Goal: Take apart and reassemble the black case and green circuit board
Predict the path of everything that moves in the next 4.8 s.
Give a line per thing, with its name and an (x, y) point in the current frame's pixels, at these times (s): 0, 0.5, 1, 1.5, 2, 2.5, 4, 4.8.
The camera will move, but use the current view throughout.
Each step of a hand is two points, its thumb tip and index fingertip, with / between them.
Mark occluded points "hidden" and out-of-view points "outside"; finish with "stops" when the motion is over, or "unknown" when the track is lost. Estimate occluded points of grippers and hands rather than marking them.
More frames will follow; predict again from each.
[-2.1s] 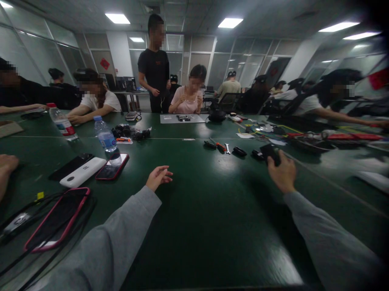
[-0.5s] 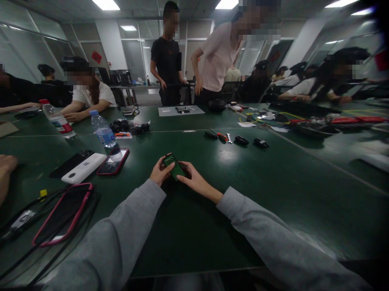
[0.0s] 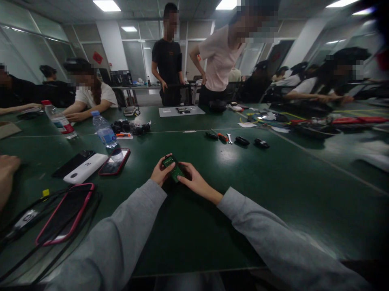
green circuit board: (173, 167) (182, 161) (181, 160) (174, 166) (175, 166) (175, 165) (174, 169) (175, 165)
black plastic case: (181, 168) (188, 161) (185, 161) (181, 164) (181, 165) (181, 163) (182, 166) (195, 158)
left hand: (174, 164)/(171, 155) (176, 165)/(173, 159) (183, 174)/(175, 157) (182, 174)/(168, 152) (181, 174)/(170, 151) (185, 175)/(170, 152) (179, 164)/(175, 160) (171, 160)/(172, 160)
right hand: (179, 178)/(179, 164) (186, 169)/(191, 156) (185, 168)/(188, 159) (182, 173)/(184, 160) (182, 174)/(184, 161) (187, 167)/(184, 160) (186, 168)/(184, 159) (198, 157)/(197, 153)

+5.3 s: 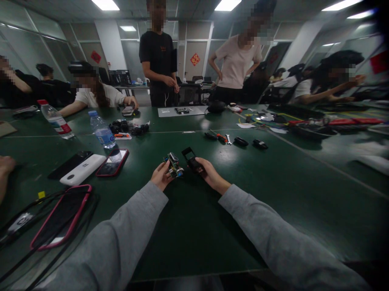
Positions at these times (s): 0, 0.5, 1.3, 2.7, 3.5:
green circuit board: (174, 167) (174, 166) (175, 167) (180, 170) (185, 156)
black plastic case: (193, 160) (187, 163) (189, 168) (190, 165) (183, 165)
left hand: (170, 162)/(171, 160) (170, 162)/(171, 160) (171, 162)/(172, 160) (176, 168)/(176, 162) (165, 156)/(166, 154)
right hand: (197, 159)/(194, 160) (194, 161)/(192, 159) (198, 161)/(194, 157) (179, 179)/(178, 168) (184, 162)/(185, 149)

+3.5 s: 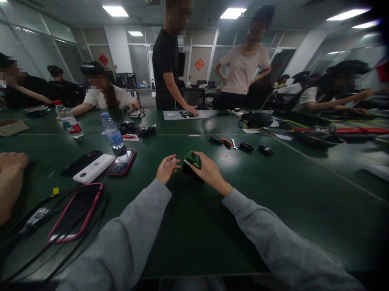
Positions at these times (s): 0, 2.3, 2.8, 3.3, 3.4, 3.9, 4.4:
green circuit board: (193, 159) hidden hidden hidden (246, 150) (183, 169) (182, 170)
black plastic case: (192, 167) hidden hidden hidden (243, 153) (183, 173) (184, 175)
left hand: (175, 159)/(175, 157) (179, 163)/(180, 163) (180, 164)/(181, 164) (179, 164)/(179, 163) (179, 164)/(179, 163) (184, 168)/(180, 164) (182, 167)/(177, 163)

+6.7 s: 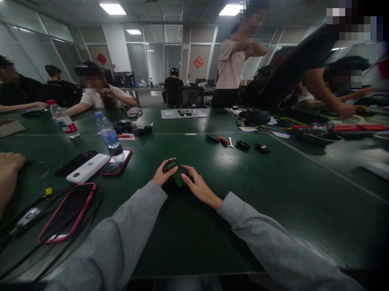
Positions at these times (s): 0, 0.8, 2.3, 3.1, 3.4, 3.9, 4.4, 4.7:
green circuit board: (175, 172) (176, 173) (179, 176) (179, 176) (178, 175) (184, 168) (178, 172) hidden
black plastic case: (181, 173) (183, 175) (188, 177) (185, 174) (185, 174) (187, 168) (183, 170) (183, 170)
left hand: (176, 168)/(175, 160) (177, 169)/(177, 159) (179, 172)/(179, 159) (179, 172)/(178, 160) (179, 171)/(178, 159) (173, 162)/(173, 158) (179, 167)/(181, 166) (177, 165)/(181, 167)
right hand: (184, 176)/(183, 167) (182, 179)/(180, 167) (194, 167)/(194, 177) (189, 171)/(185, 167) (186, 174)/(183, 167) (190, 171)/(190, 163) (182, 180)/(186, 162) (182, 181)/(186, 162)

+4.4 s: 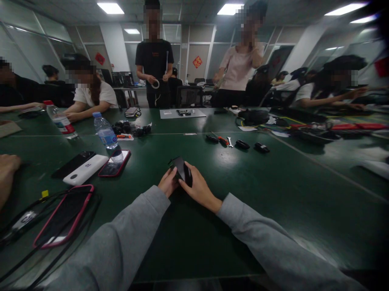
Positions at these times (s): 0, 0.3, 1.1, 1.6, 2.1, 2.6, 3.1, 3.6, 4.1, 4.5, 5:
green circuit board: (177, 173) hidden hidden hidden hidden hidden hidden hidden hidden hidden (183, 167)
left hand: (178, 167)/(180, 167) (176, 166)/(180, 168) (168, 163)/(181, 164) (171, 163)/(180, 162) (172, 164)/(178, 163) (174, 164)/(178, 163) (174, 165)/(178, 163) (175, 165)/(178, 163) (175, 165)/(178, 164) (176, 166)/(178, 164) (182, 172)/(178, 163)
right hand: (182, 181)/(185, 163) (181, 182)/(185, 163) (176, 191)/(183, 164) (176, 192)/(185, 163) (176, 192)/(184, 163) (179, 188)/(185, 163) (181, 185)/(185, 162) (182, 185)/(186, 162) (183, 184)/(186, 162) (184, 182)/(187, 162) (189, 173)/(191, 160)

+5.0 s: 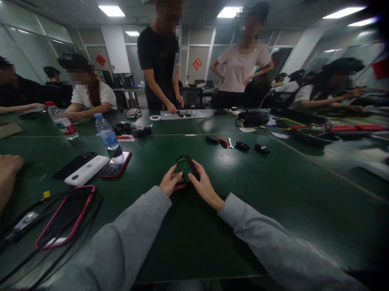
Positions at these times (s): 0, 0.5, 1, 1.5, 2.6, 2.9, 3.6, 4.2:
green circuit board: (184, 168) (187, 167) (184, 168) (184, 168) (182, 166) (175, 172) (179, 175) (181, 169)
black plastic case: (188, 168) (190, 168) (189, 168) (189, 168) (189, 168) (183, 171) (185, 170) (200, 158)
left hand: (183, 173)/(179, 164) (185, 174)/(180, 164) (184, 173)/(179, 164) (184, 173)/(179, 164) (186, 176)/(181, 166) (183, 172)/(180, 168) (180, 169)/(179, 165) (178, 167)/(176, 164)
right hand: (190, 174)/(192, 161) (193, 171)/(194, 161) (191, 174)/(194, 160) (190, 175)/(193, 160) (189, 178)/(193, 158) (184, 181)/(186, 162) (188, 174)/(192, 160) (202, 163)/(204, 154)

